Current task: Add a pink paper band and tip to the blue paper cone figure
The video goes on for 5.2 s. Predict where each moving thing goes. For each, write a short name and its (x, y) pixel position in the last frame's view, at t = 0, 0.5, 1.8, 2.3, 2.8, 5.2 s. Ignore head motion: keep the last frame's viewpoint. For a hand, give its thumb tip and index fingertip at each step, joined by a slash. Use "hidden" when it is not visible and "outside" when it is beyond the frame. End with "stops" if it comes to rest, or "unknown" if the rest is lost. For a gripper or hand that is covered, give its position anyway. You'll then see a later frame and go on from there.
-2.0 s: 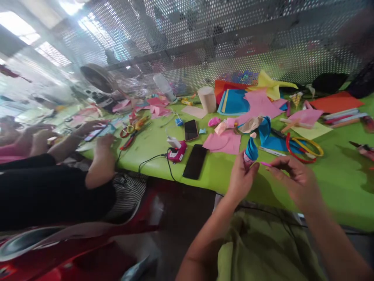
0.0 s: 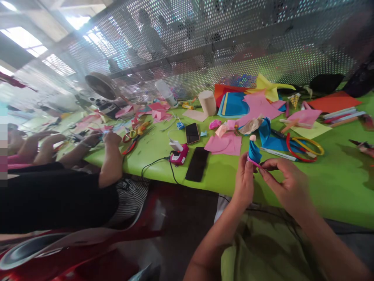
pink paper cone with blue swirl top: (254, 155) (253, 155) (235, 176) stops
thin rolled pink band: (254, 163) (274, 164) hidden hidden hidden hidden
right hand: (261, 170)/(262, 169) (273, 158)/(273, 160) (263, 161)/(263, 131) (258, 151)/(264, 122) (251, 149)/(252, 122) (245, 137)/(249, 115)

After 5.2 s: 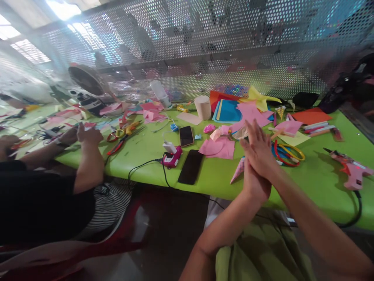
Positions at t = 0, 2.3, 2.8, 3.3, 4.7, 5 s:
thin rolled pink band: hidden hidden hidden (256, 163) (235, 165) (233, 161)
left hand: (245, 149)/(251, 138) (235, 169)/(235, 147) (244, 156)/(249, 141) (239, 148)/(257, 137) (219, 148)/(235, 134) (210, 146)/(227, 130)
right hand: (240, 142)/(244, 122) (238, 170)/(235, 144) (243, 161)/(243, 137) (260, 128)/(259, 106) (250, 162)/(250, 162) (249, 162)/(251, 159)

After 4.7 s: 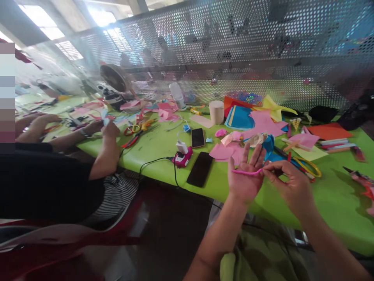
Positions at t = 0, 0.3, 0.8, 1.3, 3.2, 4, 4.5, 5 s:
thin rolled pink band: (248, 173) (247, 168) (244, 171) (240, 160) hidden (252, 170) (255, 169) (257, 168)
left hand: (232, 154)/(249, 142) (225, 151)/(242, 137) (228, 154)/(244, 142) (238, 157)/(251, 148) (250, 158)/(264, 146) (242, 154)/(258, 146) (252, 154)/(268, 147) (247, 154)/(266, 148)
right hand: (264, 171)/(265, 172) (264, 172)/(266, 169) (255, 168)/(257, 165) (241, 155)/(241, 154) (246, 156)/(245, 138) (258, 168)/(255, 160) (249, 166)/(250, 146) (263, 170)/(263, 169)

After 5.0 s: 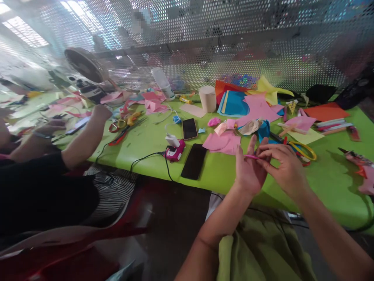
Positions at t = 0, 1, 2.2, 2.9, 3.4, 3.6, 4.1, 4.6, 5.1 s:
pink paper cone with blue swirl top: (242, 169) (252, 156) (253, 152) (255, 151) stops
thin rolled pink band: (252, 157) (262, 163) (267, 163) (266, 159) (261, 158) (260, 158) (258, 159) (257, 161) (257, 162)
left hand: (241, 143)/(262, 135) (254, 166)/(245, 154) (259, 164)/(249, 153) (266, 166)/(253, 154) (259, 160)/(260, 157) (254, 157)/(259, 158) (253, 157)/(258, 160) stops
right hand: (258, 158)/(258, 158) (269, 165)/(270, 165) (276, 168)/(276, 165) (274, 163)/(274, 162) (268, 163)/(268, 163) (268, 163)/(269, 164) (265, 165)/(267, 166) (265, 167)/(265, 167) (265, 166)/(264, 169)

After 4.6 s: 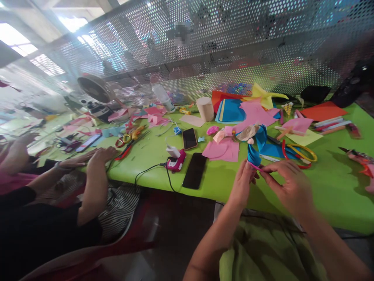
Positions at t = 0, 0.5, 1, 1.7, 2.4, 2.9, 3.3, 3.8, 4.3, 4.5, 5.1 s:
pink paper cone with blue swirl top: (253, 158) (253, 159) (252, 159) (254, 162) (256, 167) (264, 176) (270, 181) (272, 182) (284, 193) (284, 195) (286, 201)
thin rolled pink band: (254, 166) (254, 168) (254, 169) (256, 172) (257, 177) (268, 187) (271, 193) (272, 195) (271, 200) (271, 203) (269, 206)
left hand: (248, 162)/(256, 168) (250, 162)/(255, 167) (248, 162)/(251, 174) (247, 161)/(256, 173) (248, 165)/(258, 172) (254, 176)/(261, 174) (259, 182)/(263, 177) (259, 181)/(265, 179) (273, 191)/(274, 186) (274, 191)/(274, 189) (274, 194)/(274, 195)
right hand: (262, 172)/(262, 172) (262, 172)/(262, 174) (262, 172)/(262, 172) (264, 174)/(265, 169) (272, 171)/(269, 170) (279, 184)/(277, 177) (280, 184)/(283, 176) (281, 182)/(281, 171) (291, 187)/(284, 179) (290, 191)/(283, 181) (284, 193)/(280, 187)

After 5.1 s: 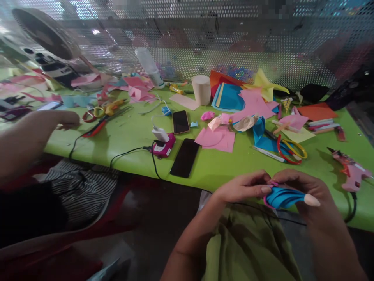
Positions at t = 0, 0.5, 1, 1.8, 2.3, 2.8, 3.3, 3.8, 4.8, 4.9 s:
pink paper cone with blue swirl top: (284, 197) (284, 198) (284, 195) (266, 159) (272, 152) (271, 149) (274, 146) (273, 146) (267, 148) (267, 148)
thin rolled pink band: (266, 201) (265, 200) (267, 199) (264, 169) (271, 162) (268, 159) (271, 155) (272, 155) (268, 159) (269, 159)
left hand: (275, 190)/(270, 190) (276, 189)/(269, 189) (277, 186)/(269, 188) (259, 152)/(269, 167) (268, 154)/(267, 161) (265, 154)/(266, 158) (274, 161)/(264, 152) (275, 163)/(261, 146) (265, 155)/(260, 151) (266, 156)/(261, 151)
right hand: (284, 190)/(278, 182) (289, 189)/(274, 187) (302, 187)/(274, 183) (273, 170)/(273, 154) (275, 164)/(279, 150) (280, 166)/(285, 157) (279, 160)/(278, 157) unknown

